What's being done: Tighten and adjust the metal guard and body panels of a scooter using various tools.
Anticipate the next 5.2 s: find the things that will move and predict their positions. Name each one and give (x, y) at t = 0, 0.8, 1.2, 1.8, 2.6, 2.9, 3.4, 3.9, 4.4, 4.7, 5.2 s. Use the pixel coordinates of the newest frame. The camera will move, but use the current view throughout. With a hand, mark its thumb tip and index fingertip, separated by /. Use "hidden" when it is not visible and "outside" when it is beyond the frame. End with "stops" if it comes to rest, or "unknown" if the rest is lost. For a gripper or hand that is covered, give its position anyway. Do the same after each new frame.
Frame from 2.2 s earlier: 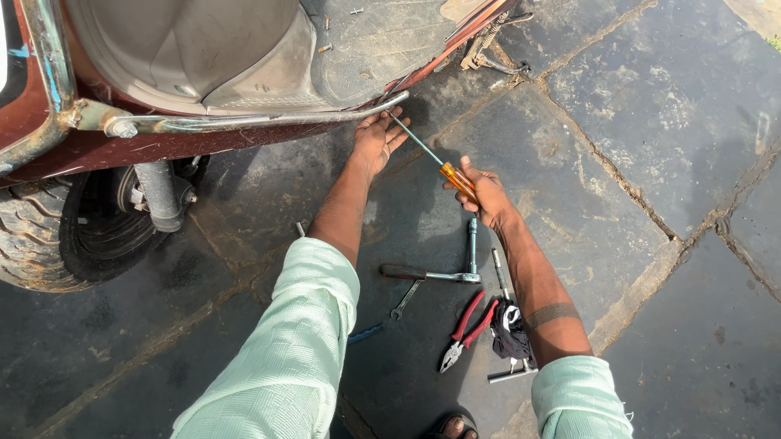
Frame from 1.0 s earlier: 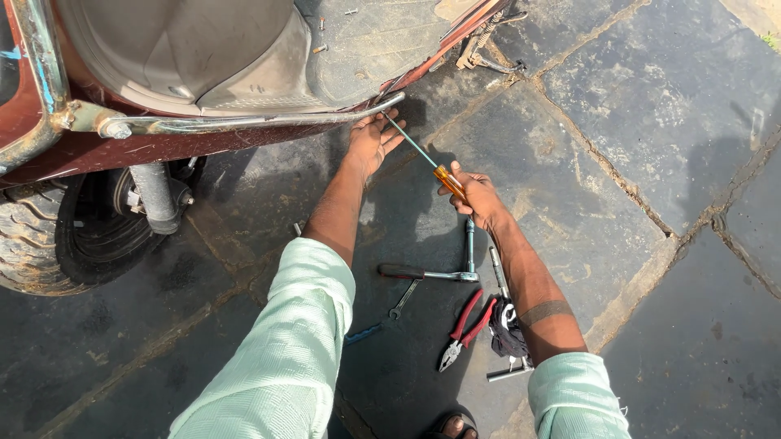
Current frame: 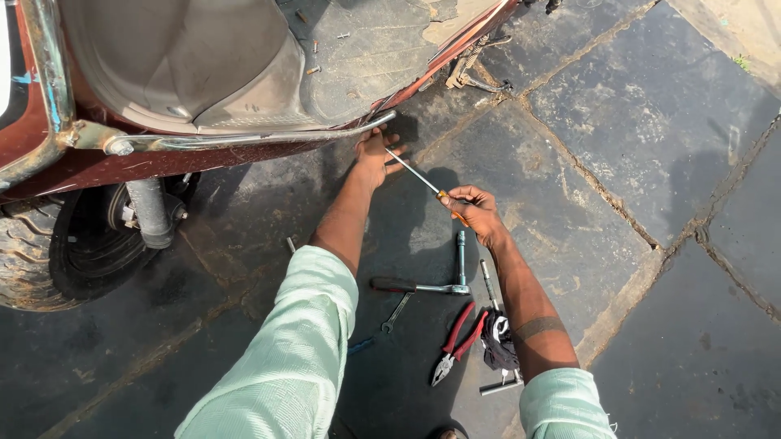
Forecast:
orange-handled screwdriver: (434, 189) (452, 214) (462, 222) (441, 221) outside hidden hidden hidden hidden outside outside
left hand: (379, 130)/(388, 130) (402, 83)/(408, 82) (379, 55)/(380, 52) (431, 71)/(434, 78) outside unknown
right hand: (445, 202)/(448, 196) (465, 221)/(469, 216) (470, 227)/(477, 224) (445, 224)/(446, 220) outside unknown

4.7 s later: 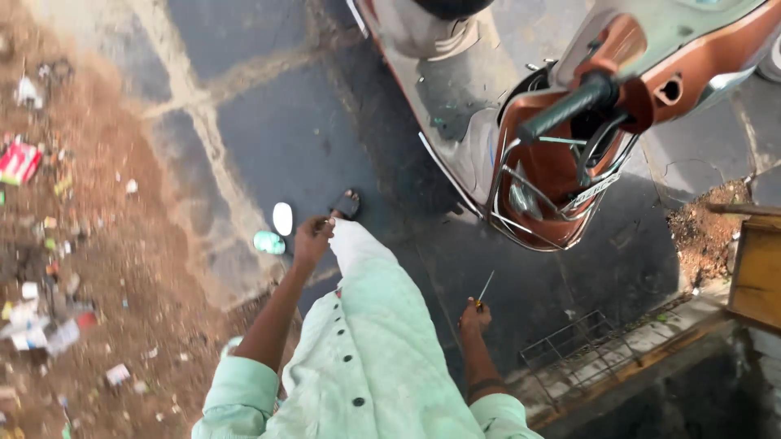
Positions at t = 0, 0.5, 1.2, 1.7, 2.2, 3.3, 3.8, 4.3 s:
orange-handled screwdriver: (483, 293) (392, 179) (282, 151) (380, 153) (386, 141) (386, 140) (386, 143) (399, 181)
left hand: (333, 219)/(331, 218) (328, 110)/(326, 112) (320, 96)/(323, 94) (379, 145)/(380, 143) (410, 134)/(417, 133) (410, 133)/(413, 134) (412, 130)/(414, 134) (413, 140)/(419, 136)
right hand: (471, 294)/(477, 296) (382, 187)/(391, 187) (267, 148)/(271, 154) (369, 155)/(369, 155) (377, 145)/(382, 145) (377, 142)/(382, 143) (379, 148)/(380, 145) (389, 177)/(390, 176)

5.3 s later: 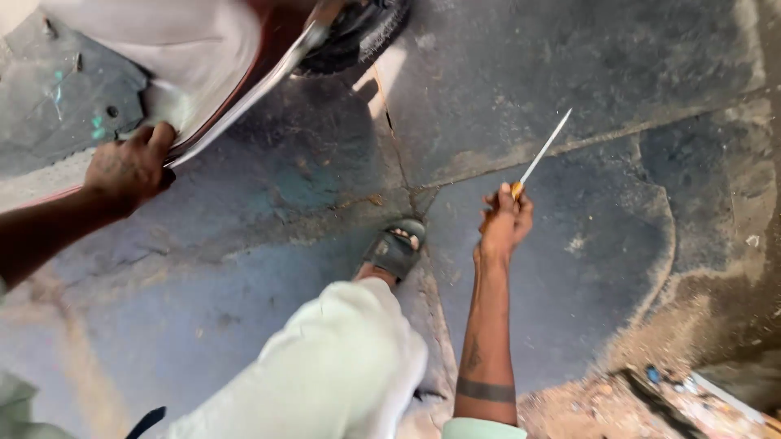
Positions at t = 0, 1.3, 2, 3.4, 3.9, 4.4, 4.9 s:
orange-handled screwdriver: (530, 168) outside outside hidden (461, 155) (404, 238) (305, 263)
blue T-handle socket wrench: hidden outside outside hidden (435, 208) (378, 226) (294, 270)
right hand: (501, 190)/(505, 190) outside outside unknown

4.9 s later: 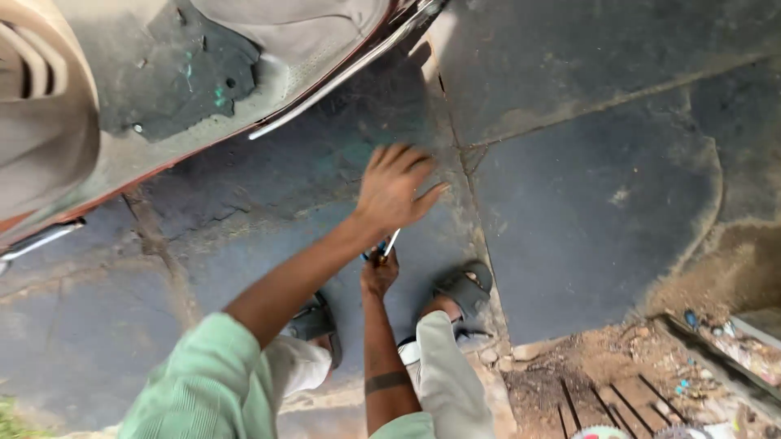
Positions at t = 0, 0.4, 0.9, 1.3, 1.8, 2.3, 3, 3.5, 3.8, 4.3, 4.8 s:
orange-handled screwdriver: (389, 248) (376, 202) (387, 221) (295, 243) stops
blue T-handle socket wrench: (371, 252) (388, 181) (405, 197) (332, 191) (304, 210) (300, 207) (312, 227) (313, 214) (304, 219) (301, 212) (332, 209)
left hand: (442, 185)/(431, 162) (338, 190)/(324, 178) (329, 163)/(322, 153) (307, 155)/(312, 139) (273, 166)/(262, 146) (271, 162)/(267, 150) (278, 159)/(269, 145) (270, 157)/(266, 145) (275, 156)/(267, 146) (272, 154)/(272, 145) (273, 150)/(269, 139)
right hand: (371, 248)/(384, 237) (372, 223)/(379, 214) (394, 226)/(399, 223) (339, 226)/(337, 210) (313, 242)/(305, 228) (313, 236)/(298, 226) (304, 239)/(297, 240) (303, 235)/(313, 232) (303, 231)/(293, 234) (293, 230)/(304, 222) (325, 230)/(328, 226)

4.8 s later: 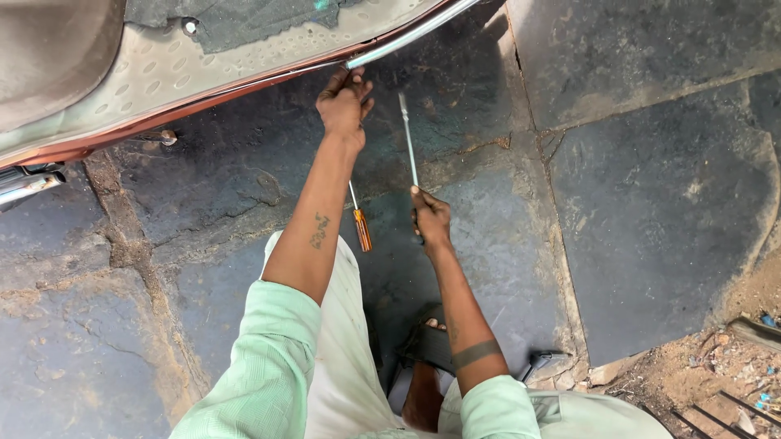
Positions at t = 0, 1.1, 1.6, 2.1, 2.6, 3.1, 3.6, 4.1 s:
pair of rear-view mirrors: (537, 365) (494, 408) (518, 437) (518, 348) (518, 99) outside outside outside
shiny chrome side guard bar: (415, 33) (415, 33) (415, 33) (415, 33) (415, 33) (415, 33) (415, 33) outside
left hand: (358, 78)/(352, 63) (349, 64)/(358, 65) (336, 66)/(360, 75) (376, 61)/(374, 63) (435, 103)/(434, 115) (194, 40)/outside outside (379, 24)/(379, 32)
right hand: (412, 189)/(407, 189) (473, 383)/(524, 379) (513, 406)/(517, 402) (576, 374)/(574, 360) (474, 146)/(466, 142) outside outside (430, 6)/outside

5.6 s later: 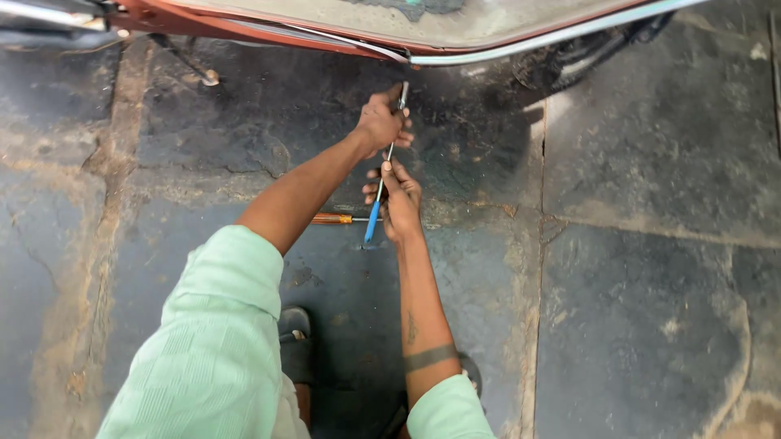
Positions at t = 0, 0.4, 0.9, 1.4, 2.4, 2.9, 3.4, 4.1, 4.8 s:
blue T-handle socket wrench: (384, 171) (402, 172) (406, 168) (403, 164) (438, 200) (438, 200) hidden hidden hidden
left hand: (406, 112)/(405, 86) (415, 107)/(406, 72) (421, 100)/(411, 70) (423, 91)/(412, 70) (407, 280)/(405, 292) unknown
right hand: (385, 164)/(380, 152) (406, 225)/(389, 204) (413, 217)/(395, 198) (384, 209)/(397, 195) (551, 296)/(518, 305) outside outside outside outside

